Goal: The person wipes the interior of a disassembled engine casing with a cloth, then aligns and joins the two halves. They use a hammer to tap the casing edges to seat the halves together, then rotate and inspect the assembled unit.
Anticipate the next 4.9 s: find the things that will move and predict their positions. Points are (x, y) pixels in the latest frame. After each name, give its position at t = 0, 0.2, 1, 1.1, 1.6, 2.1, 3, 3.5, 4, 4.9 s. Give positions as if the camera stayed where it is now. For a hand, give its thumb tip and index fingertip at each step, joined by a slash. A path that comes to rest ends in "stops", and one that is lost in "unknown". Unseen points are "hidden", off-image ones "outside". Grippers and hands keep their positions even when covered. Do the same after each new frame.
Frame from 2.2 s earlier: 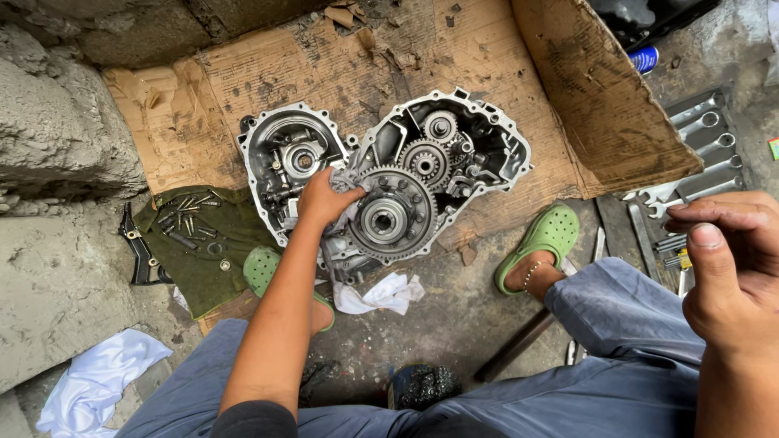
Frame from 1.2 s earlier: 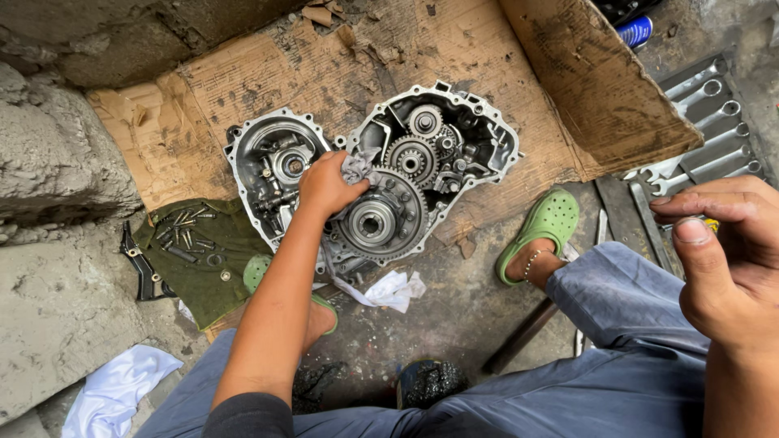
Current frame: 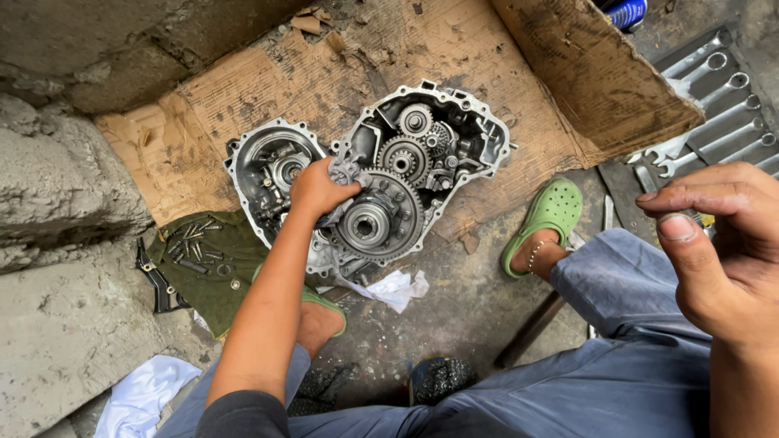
grey stained cloth: (347, 174) (347, 171) (356, 165) (358, 165) (356, 166) (367, 143) (281, 81) (361, 138) (180, 134) (342, 187)
left hand: (358, 188)/(341, 168) (361, 189)/(338, 163) (371, 183)/(350, 158) (371, 187)/(347, 155) (365, 192)/(348, 158) (374, 158)/(358, 134) (268, 73)/(250, 71) (358, 158)/(355, 125) (204, 145)/(185, 134) (358, 189)/(323, 177)
right hand: (665, 213)/(662, 213) (656, 212)/(653, 212) (643, 232)/(643, 232) (644, 234)/(644, 233) (630, 239)/(634, 229) (619, 238)/(625, 227) (608, 241)/(613, 227) (608, 246)/(611, 230) (614, 230)/(618, 218) (592, 228)/(594, 215)

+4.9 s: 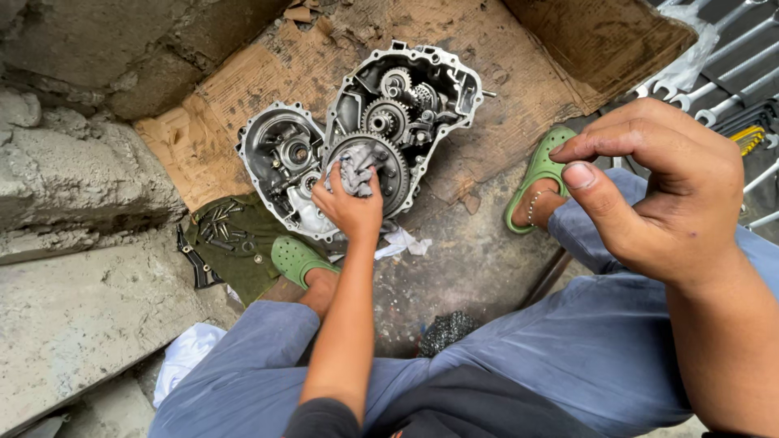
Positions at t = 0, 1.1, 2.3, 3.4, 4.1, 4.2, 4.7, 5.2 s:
grey stained cloth: (357, 170) (385, 215) (382, 237) (327, 217) (473, 216) (466, 225) (337, 154) (433, 206)
left hand: (373, 171)/(338, 163) (389, 246)/(378, 221) (397, 254)/(375, 234) (349, 243)/(324, 224) (463, 232)/(446, 209) (459, 242)/(442, 216) (344, 197)/(339, 170) (439, 232)/(430, 211)
right hand: (570, 162)/(573, 150) (583, 156)/(589, 147) (573, 167)/(575, 158) (579, 174)/(581, 163) (573, 163)/(572, 155) (582, 155)/(585, 152) (569, 164)/(568, 154) (551, 168)/(550, 155)

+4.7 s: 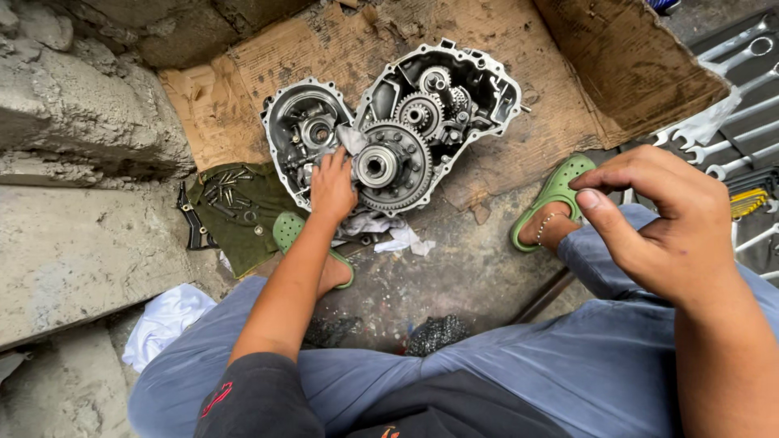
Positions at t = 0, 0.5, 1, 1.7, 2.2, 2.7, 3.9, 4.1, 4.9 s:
grey stained cloth: (349, 146) (435, 214) (531, 79) outside hidden hidden hidden hidden hidden
left hand: (348, 189)/(349, 162) (437, 241)/(431, 218) (548, 114)/(527, 86) (317, 157)/(321, 155) (388, 193)/(394, 196) (429, 249)/(440, 248) (412, 260)/(428, 264) stops
right hand: (587, 191)/(588, 181) (570, 192)/(572, 179) (724, 142)/(719, 117) outside (634, 133)/(643, 131) (521, 112)/(525, 103) (482, 127)/(503, 134) (489, 124)/(519, 135) (484, 124)/(515, 138)

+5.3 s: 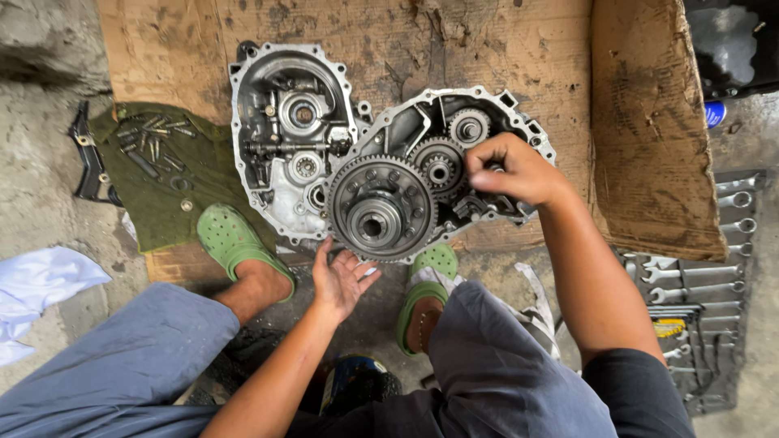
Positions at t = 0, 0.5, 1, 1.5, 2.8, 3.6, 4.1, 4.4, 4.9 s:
engine casing half with gears: (438, 170) (430, 170) (456, 151) (507, 145) (539, 141) (540, 139) (544, 144) (536, 133) (545, 127)
left hand: (329, 239)/(364, 244) (308, 222)/(340, 225) (319, 150)/(333, 153) (501, 22)/(454, 18) (427, 96)/(418, 98) (431, 76)/(422, 83) (441, 66)/(427, 81) (407, 79)/(398, 98) (430, 78)/(423, 86)
right hand: (478, 164)/(497, 170) (457, 97)/(474, 89) (516, 115)/(526, 122) (503, 236)/(491, 242) (642, 135)/(594, 151) (638, 143)/(597, 142) (625, 163)/(584, 165) (624, 124)/(587, 132) (637, 110)/(599, 128)

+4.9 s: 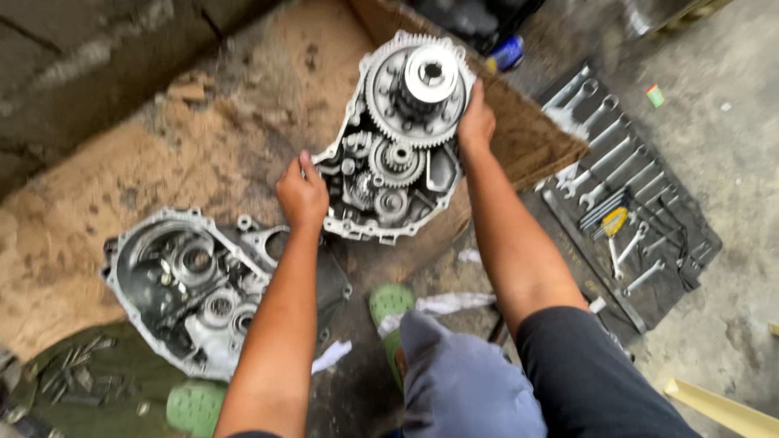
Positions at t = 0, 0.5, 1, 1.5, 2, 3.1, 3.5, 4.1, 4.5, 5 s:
grey stained cloth: (603, 340) (603, 340) (599, 318) (601, 326) (602, 332) (602, 332) (602, 332) hidden hidden hidden
engine casing half with bearings: (209, 292) (209, 292) (209, 292) (209, 292) (209, 292) (209, 292) (209, 292) (256, 270) stops
small white rag scrap: (331, 355) (331, 355) (331, 355) (331, 355) (326, 306) hidden hidden hidden hidden hidden
left hand: (306, 148)/(307, 157) (306, 152)/(299, 150) (154, 264)/(153, 264) (274, 212)/(264, 214) (341, 327)/(330, 313) (261, 303)/(267, 304) (167, 294)/(178, 297) (207, 285)/(218, 300) (218, 290)/(223, 303) (222, 283)/(218, 300)
right hand: (480, 69)/(467, 97) (492, 74)/(476, 84) (569, 296)/(574, 312) (597, 282)/(611, 277) (498, 313)/(497, 309) (544, 250)/(539, 246) (538, 194)/(523, 186) (373, 209)/(385, 210) (367, 208)/(379, 203) (358, 214)/(362, 198)

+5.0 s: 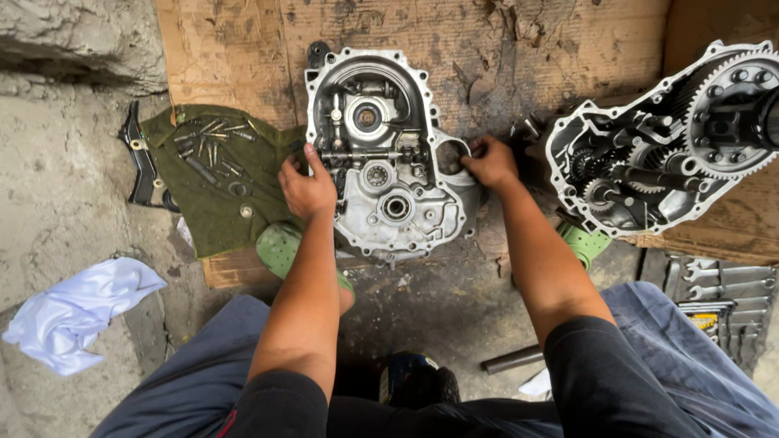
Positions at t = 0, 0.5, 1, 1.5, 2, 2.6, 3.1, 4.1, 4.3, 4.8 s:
engine casing half with bearings: (381, 158) (379, 158) (375, 158) (364, 158) (345, 158) (301, 141) (253, 144) (228, 192) (246, 209) (505, 337)
left hand: (308, 137)/(290, 149) (304, 139)/(286, 152) (289, 128)/(269, 141) (332, 136)/(306, 124) (444, 198)/(406, 164) (351, 93)/(287, 69) (272, 111)/(195, 70) (182, 214)/(155, 193) (231, 277)/(190, 242) outside/(458, 373)
right hand: (453, 155)/(465, 143) (452, 161)/(477, 157) (452, 158)/(488, 139) (427, 128)/(460, 114) (428, 62)/(409, 69) (377, 100)/(357, 95) (368, 165)/(351, 165) (384, 252)/(372, 261) (365, 280)/(352, 284) (485, 280)/(452, 278)

